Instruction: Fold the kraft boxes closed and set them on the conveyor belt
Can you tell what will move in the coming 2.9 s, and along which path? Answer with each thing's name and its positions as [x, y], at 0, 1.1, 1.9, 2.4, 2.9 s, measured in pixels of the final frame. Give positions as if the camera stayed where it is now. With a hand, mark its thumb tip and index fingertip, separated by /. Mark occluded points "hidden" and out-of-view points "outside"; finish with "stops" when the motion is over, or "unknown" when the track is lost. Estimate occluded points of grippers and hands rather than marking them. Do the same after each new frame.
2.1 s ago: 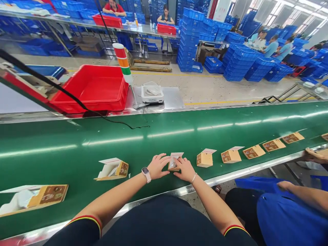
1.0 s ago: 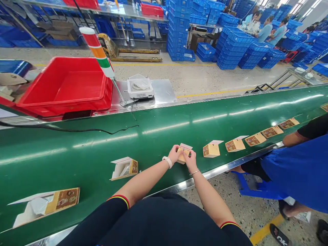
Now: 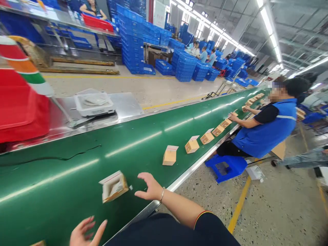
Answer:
kraft box: [114, 187] [150, 169] [169, 161] stops
kraft box: [38, 244] [38, 244] [75, 220] [93, 209] [107, 199]
left hand: [109, 217]/[96, 216] [139, 175]/[131, 175] unknown
right hand: [136, 194]/[137, 177] [136, 178]/[142, 166] [149, 175]/[154, 162] [105, 223]/[97, 201] [106, 207]/[110, 202]

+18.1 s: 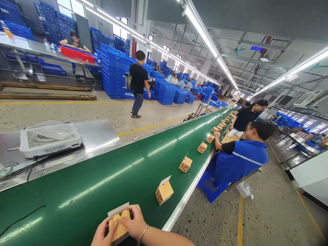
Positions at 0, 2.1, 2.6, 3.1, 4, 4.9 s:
kraft box: [119, 224] [199, 156] stops
kraft box: hidden [127, 211] [127, 211] [127, 211] [152, 185] [167, 174]
right hand: [121, 221]/[123, 212] [138, 230]/[145, 211] [205, 175]/[214, 172] [198, 175]/[196, 170] [151, 198]/[149, 185] [160, 178]/[161, 173]

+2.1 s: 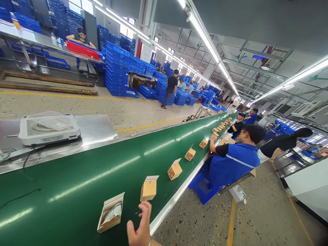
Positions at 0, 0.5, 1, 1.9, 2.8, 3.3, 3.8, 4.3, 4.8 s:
kraft box: [111, 213] [111, 213] [111, 213] [145, 181] [160, 170] [178, 161] stops
kraft box: hidden hidden hidden [86, 236] [86, 236] [86, 236] [95, 229] [116, 209] [127, 203]
right hand: [128, 224]/[136, 206] [197, 174]/[207, 173] [191, 174]/[190, 169] [143, 194]/[142, 181] [154, 176]/[155, 171] [143, 203]/[146, 194] outside/[92, 234] [106, 235]/[111, 222] [117, 226]/[118, 213]

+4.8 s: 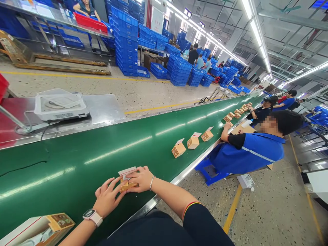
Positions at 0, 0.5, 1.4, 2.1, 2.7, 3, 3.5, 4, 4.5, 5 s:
kraft box: [128, 180] [138, 176] [153, 162] [160, 164] [170, 151] stops
kraft box: [41, 231] [41, 231] [41, 231] [41, 231] [41, 231] [41, 231] [138, 167] [145, 164] [153, 157] [153, 157]
kraft box: [79, 210] [79, 210] [79, 210] [79, 210] [79, 210] [79, 210] [79, 210] [79, 210] [79, 210] [118, 183]
left hand: [121, 189]/[126, 182] [132, 185]/[136, 178] [149, 169]/[149, 167] [154, 168]/[149, 167] [143, 201]/[138, 209] [128, 195]/[121, 187] [136, 175]/[133, 175] [141, 170]/[137, 167] [109, 226]/[101, 222] [126, 193]/[128, 186]
right hand: [125, 195]/[127, 185] [134, 191]/[132, 184] [151, 169]/[153, 167] [151, 171]/[157, 166] [166, 167]/[169, 160] [140, 180]/[137, 169] [139, 173]/[141, 173] [143, 169]/[146, 163] [132, 196]/[126, 185] [127, 190]/[128, 189]

